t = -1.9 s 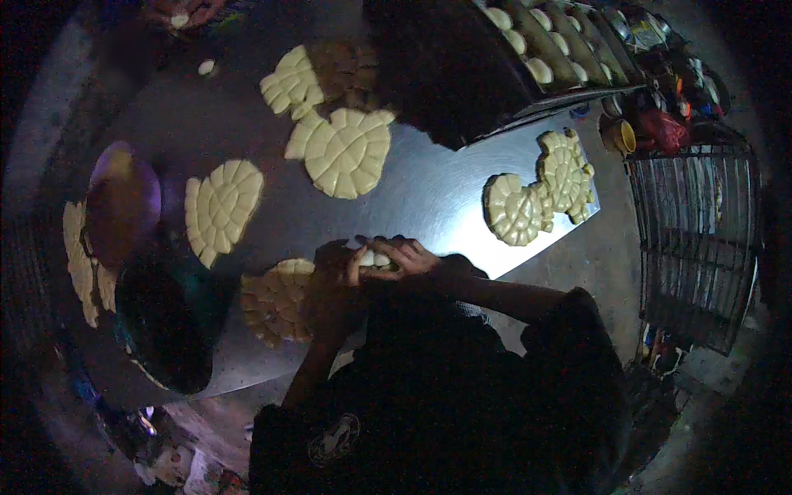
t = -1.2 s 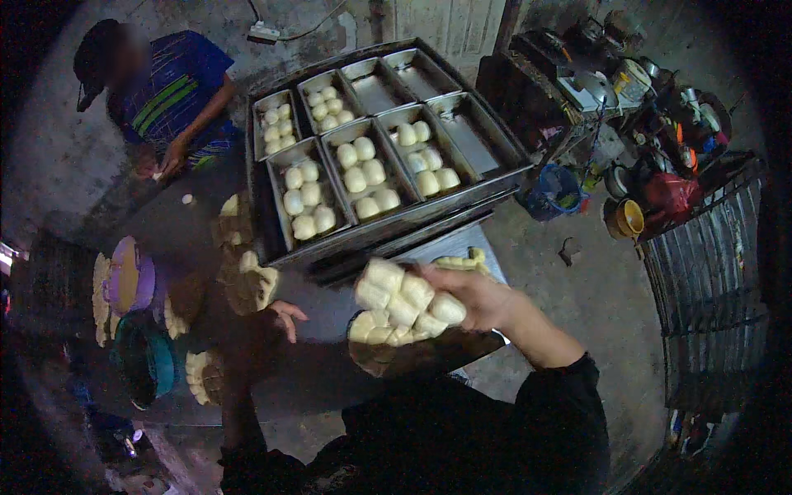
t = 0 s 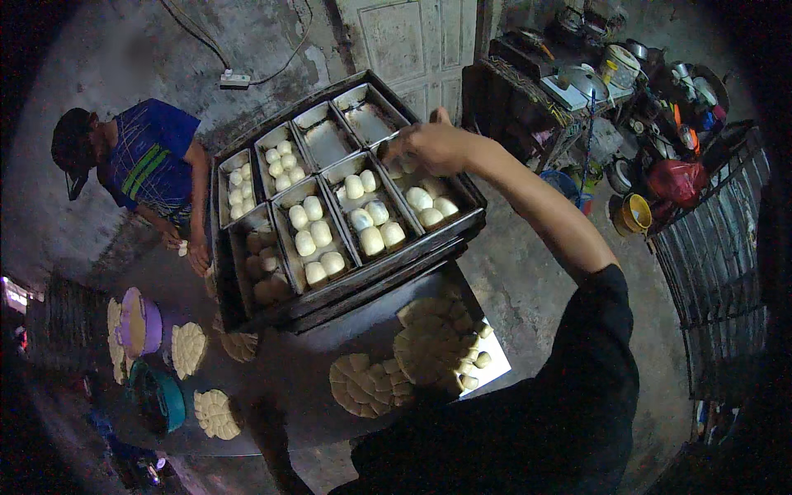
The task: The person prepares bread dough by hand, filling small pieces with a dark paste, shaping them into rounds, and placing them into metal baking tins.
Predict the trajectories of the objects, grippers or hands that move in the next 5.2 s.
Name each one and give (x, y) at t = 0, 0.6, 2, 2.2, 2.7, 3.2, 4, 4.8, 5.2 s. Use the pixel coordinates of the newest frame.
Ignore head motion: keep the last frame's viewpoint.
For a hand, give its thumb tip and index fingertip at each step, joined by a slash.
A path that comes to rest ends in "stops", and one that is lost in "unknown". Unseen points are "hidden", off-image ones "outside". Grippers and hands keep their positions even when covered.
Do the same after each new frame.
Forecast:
small dough piece: hidden hidden (168, 442) (159, 440) (167, 412) (170, 431) (227, 459) (190, 439) (251, 428)
left hand: (271, 397)/(267, 391) (319, 400)/(318, 396) (165, 443)/(154, 436) (174, 453)/(160, 446) (180, 445)/(177, 442) (177, 440)/(184, 434) (212, 455)/(215, 449) (180, 437)/(188, 433) (232, 422)/(240, 407)
right hand: (416, 175)/(398, 171) (505, 193)/(501, 171) (171, 442)/(158, 426) (162, 459)/(154, 435) (169, 414)/(164, 411) (157, 432)/(150, 421) (247, 475)/(217, 468) (191, 456)/(168, 435) (238, 430)/(244, 418)

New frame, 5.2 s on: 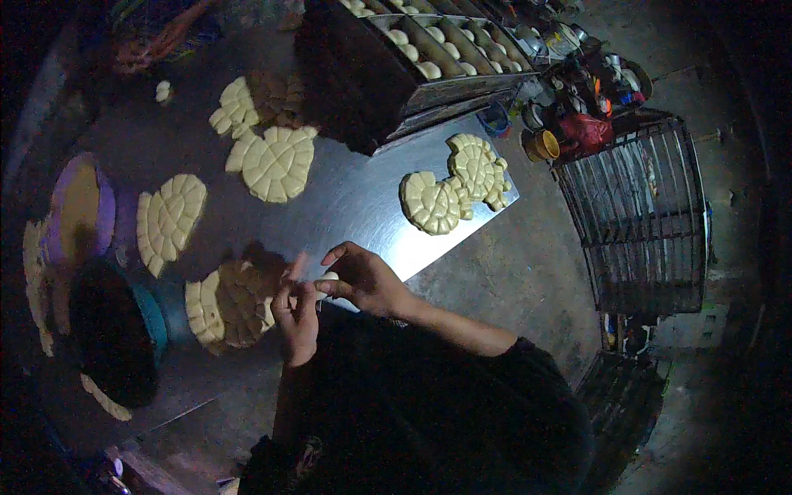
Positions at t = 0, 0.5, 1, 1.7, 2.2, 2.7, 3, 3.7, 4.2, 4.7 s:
small dough piece: (327, 285) (331, 260) stops
small dough piece: hidden hidden (432, 197) (178, 421) (147, 367) (196, 374) (360, 316) (457, 252) (301, 239) (313, 255)
left hand: (303, 282)/(297, 262) (351, 260)/(345, 252) (374, 255)/(364, 244) (184, 395)/(162, 393) (178, 382)/(177, 366) (226, 386)/(197, 361) (347, 318)/(350, 297) (432, 251)/(425, 225) (296, 220)/(300, 223) (299, 241)/(296, 232)
right hand: (323, 285)/(327, 264) (449, 151)/(448, 147) (434, 200)/(431, 183) (177, 416)/(147, 399) (140, 360)/(139, 352) (240, 356)/(185, 361) (397, 309)/(374, 311) (483, 281)/(472, 236) (296, 244)/(290, 201) (336, 242)/(328, 229)

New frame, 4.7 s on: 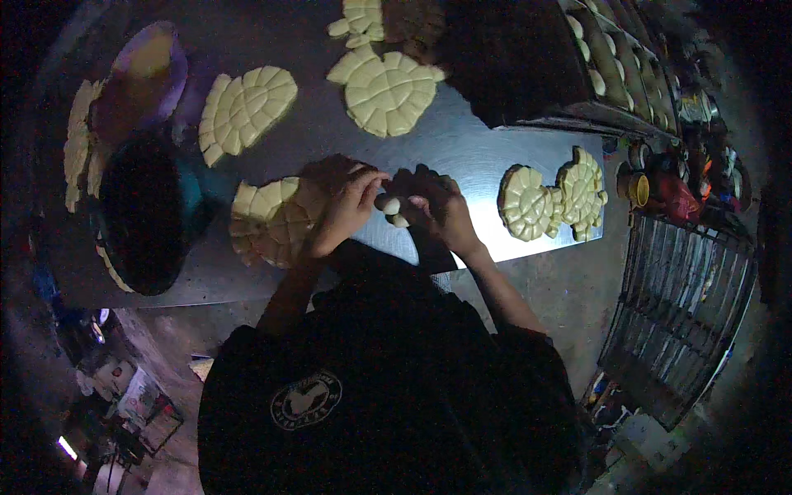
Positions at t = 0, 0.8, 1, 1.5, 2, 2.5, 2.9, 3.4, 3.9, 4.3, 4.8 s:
small dough piece: hidden (543, 165) (592, 191) (512, 304) (154, 331) (162, 262) (164, 260) (302, 385) (396, 430) (369, 437) (295, 318)
left hand: (380, 184)/(381, 173) (393, 189)/(391, 170) (517, 214)/(525, 190) (446, 354)/(398, 272) (175, 318)/(163, 300) (195, 301)/(190, 290) (220, 324)/(216, 307) (327, 373)/(290, 341) (389, 414)/(380, 384) (370, 415)/(369, 394) (291, 288)/(317, 266)
right hand: (419, 202)/(417, 185) (521, 169)/(531, 160) (572, 179)/(594, 174) (502, 264)/(514, 215) (169, 316)/(150, 266) (149, 248)/(157, 234) (151, 251)/(159, 239) (343, 347)/(296, 352) (437, 386)/(417, 409) (397, 380)/(383, 402) (310, 325)/(283, 293)

